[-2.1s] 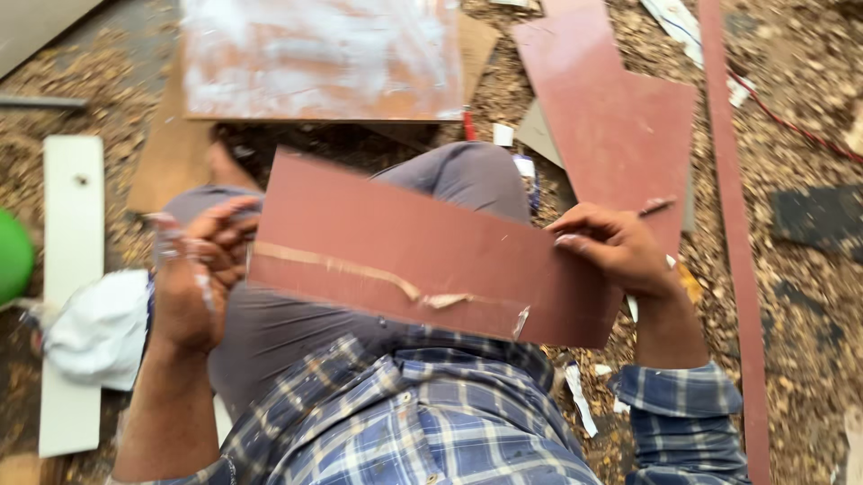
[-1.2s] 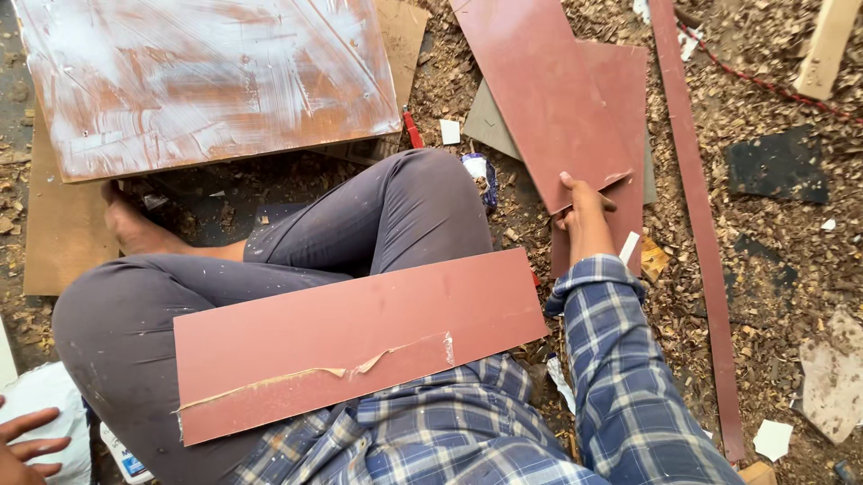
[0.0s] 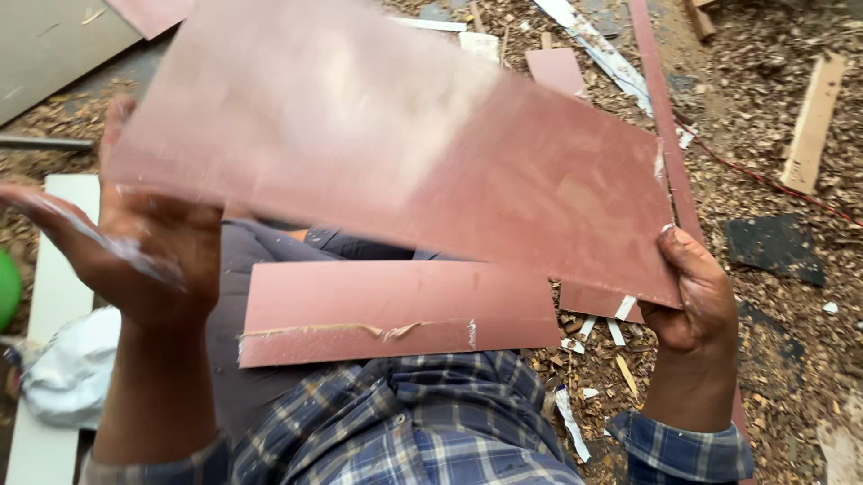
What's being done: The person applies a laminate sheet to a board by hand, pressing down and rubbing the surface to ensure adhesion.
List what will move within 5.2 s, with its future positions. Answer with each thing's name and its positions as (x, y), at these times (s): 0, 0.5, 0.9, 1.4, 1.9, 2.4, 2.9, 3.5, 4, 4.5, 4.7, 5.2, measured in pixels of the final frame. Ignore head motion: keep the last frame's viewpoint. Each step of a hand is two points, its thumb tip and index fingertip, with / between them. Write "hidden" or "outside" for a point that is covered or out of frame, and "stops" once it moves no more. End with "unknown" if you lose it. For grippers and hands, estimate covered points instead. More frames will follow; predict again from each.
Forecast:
narrow red laminate sheet with torn film: (401, 310) (401, 310) (401, 310) (401, 310) (401, 310) (401, 310) (401, 310) (401, 310) (401, 310) (476, 313) (529, 239) (430, 81)
wide red laminate sheet: (405, 141) (413, 239) (399, 255) (394, 260) (361, 184) (348, 125) (340, 131) (339, 143) (351, 156) stops
left hand: (14, 181)/(129, 100) (19, 280)/(152, 228) (18, 327)/(165, 258) (60, 344)/(168, 254) (190, 149)/(209, 150) (179, 84)/(209, 89) (163, 91)/(197, 88) (186, 105)/(218, 107) (257, 239)/(244, 233) (278, 293)/(271, 315) (362, 355)/(372, 337) (312, 223)/(379, 226)
right hand: (674, 223)/(647, 226) (643, 261)/(650, 204) (632, 285)/(648, 217) (605, 277)/(624, 230) (509, 182)/(519, 167) (467, 138)/(473, 126) (454, 133)/(473, 123) (454, 142)/(485, 132) (605, 300)/(605, 301) (643, 295)/(630, 292) (658, 208)/(633, 199) (525, 208)/(525, 159)

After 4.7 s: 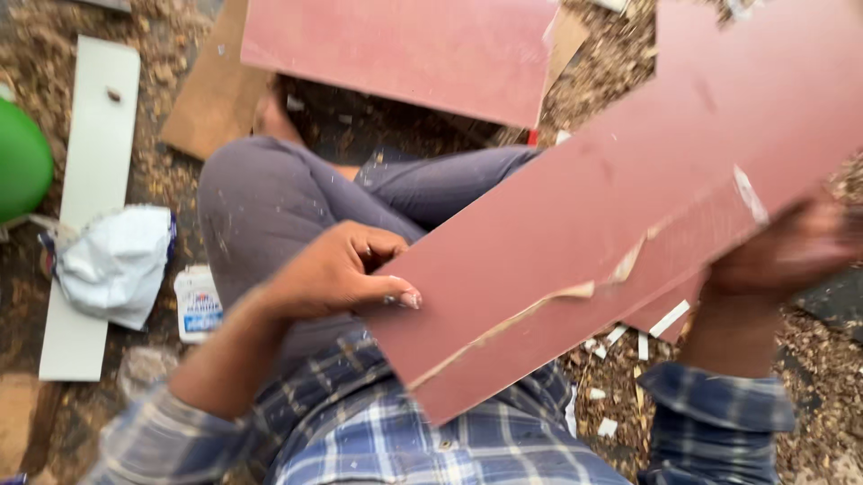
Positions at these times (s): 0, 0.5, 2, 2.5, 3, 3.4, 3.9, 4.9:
narrow red laminate sheet with torn film: (614, 222) outside outside outside outside outside outside outside
left hand: (407, 297)/(418, 280) (380, 143)/(447, 159) unknown
right hand: (753, 212)/(725, 191) (612, 178)/(632, 118) outside outside outside outside outside outside

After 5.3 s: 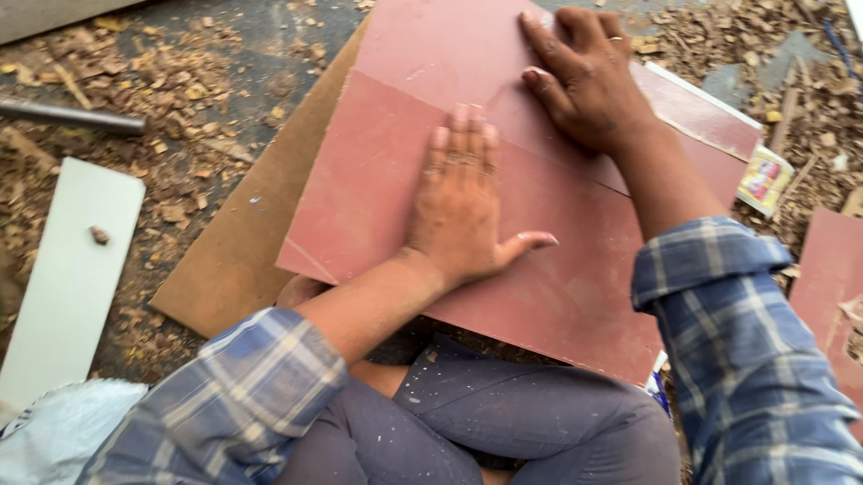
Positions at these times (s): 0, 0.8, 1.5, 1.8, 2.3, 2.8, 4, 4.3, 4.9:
narrow red laminate sheet with torn film: (553, 88) (569, 88) (562, 94) (563, 92) (632, 34) outside (561, 103) (557, 107) (560, 112)
left hand: (549, 235)/(478, 123) (499, 180)/(403, 97) (490, 176)/(401, 99) (489, 175)/(403, 101) (487, 164)/(411, 95) (583, 162)/(507, 86) (383, 69)/(363, 39) (382, 72)/(361, 43) (385, 79)/(361, 60)
right hand: (529, 77)/(528, 23) (509, 86)/(520, 21) (507, 92)/(516, 27) (511, 91)/(518, 25) outside outside (778, 213)/(812, 206) (718, 202)/(732, 186) (721, 196)/(733, 184)

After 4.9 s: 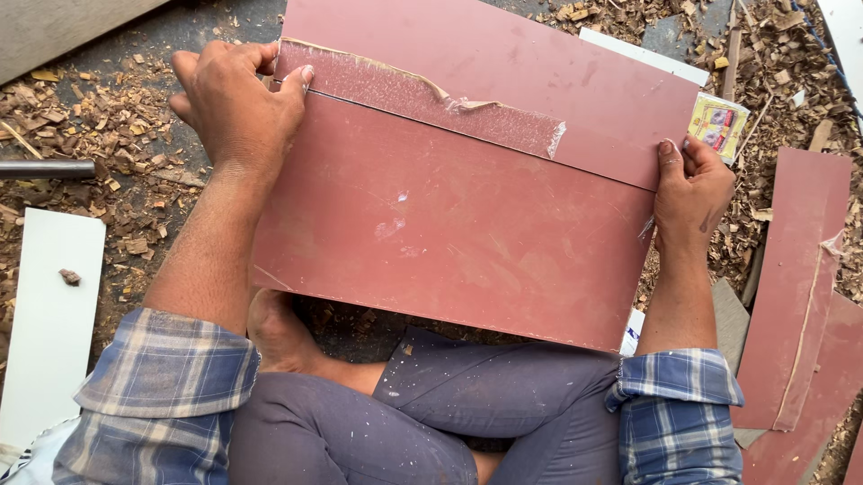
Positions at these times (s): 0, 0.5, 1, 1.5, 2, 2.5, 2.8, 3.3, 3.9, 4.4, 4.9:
narrow red laminate sheet with torn film: (485, 84) (487, 84) (470, 85) (456, 81) (459, 83) (460, 79) (462, 74) (463, 72) (465, 75) (464, 75) (464, 86)
left hand: (308, 76)/(280, 61) (299, 81)/(284, 75) (476, 199)/(435, 121) (463, 183)/(411, 118) (455, 181)/(396, 121) (456, 191)/(397, 122) (454, 191)/(398, 121) (450, 195)/(396, 125) (450, 197)/(393, 123) (444, 189)/(404, 119) (412, 177)/(359, 127)
right hand: (663, 143)/(675, 130) (671, 144)/(677, 133) (470, 78)/(467, 31) (385, 82)/(370, 33) (380, 91)/(365, 19) (377, 89)/(360, 23) (375, 90)/(359, 21) (389, 76)/(362, 26) (440, 111)/(436, 34) (437, 110)/(427, 43) (431, 114)/(420, 52)

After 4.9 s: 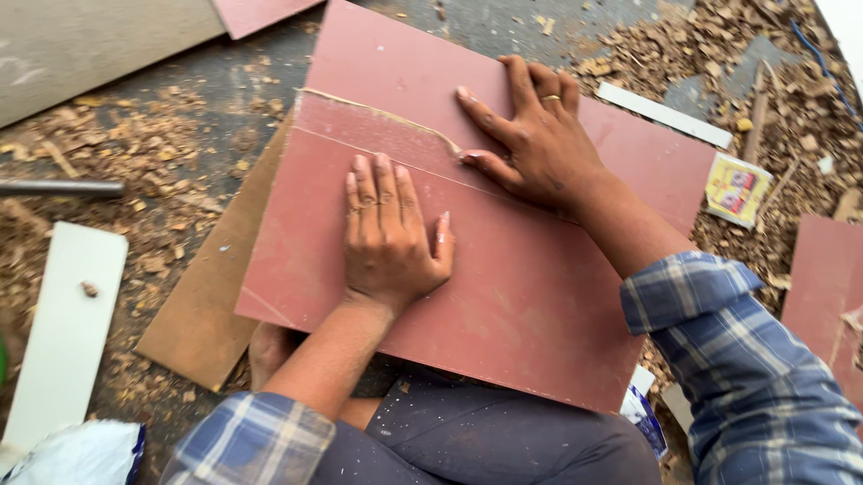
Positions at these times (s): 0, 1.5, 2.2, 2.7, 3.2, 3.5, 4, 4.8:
narrow red laminate sheet with torn film: (502, 135) (495, 134) (490, 130) (473, 124) (488, 134) (477, 119) (487, 119) (496, 120)
left hand: (440, 219)/(393, 167) (427, 176)/(310, 142) (415, 161)/(320, 129) (411, 168)/(321, 126) (408, 163)/(322, 124) (442, 165)/(405, 112) (607, 292)/(583, 203) (590, 256)/(543, 176)
right hand: (465, 158)/(461, 96) (465, 160)/(455, 109) (517, 124)/(500, 92) (723, 207)/(747, 186) (650, 233)/(715, 199) (641, 222)/(698, 195) (632, 220)/(690, 195) (662, 195)/(696, 159)

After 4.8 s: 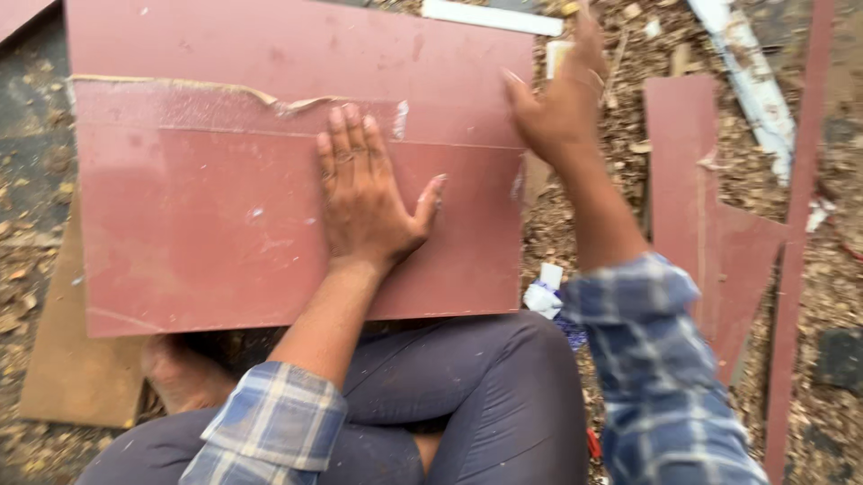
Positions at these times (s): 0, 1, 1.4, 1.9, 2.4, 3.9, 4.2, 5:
narrow red laminate sheet with torn film: (303, 74) (313, 62) (313, 57) (333, 59) (333, 74) (308, 59) (259, 69) (297, 84)
left hand: (436, 177)/(361, 114) (433, 170)/(385, 107) (428, 177)/(382, 112) (430, 171)/(378, 111) (422, 176)/(368, 119) (401, 167)/(356, 107) (392, 183)/(340, 118) (252, 147)/(267, 83)
right hand: (494, 98)/(523, 55) (370, 34)/outside (518, 18)/(490, 54) (565, 98)/(535, 64) (581, 99)/(549, 56) unknown

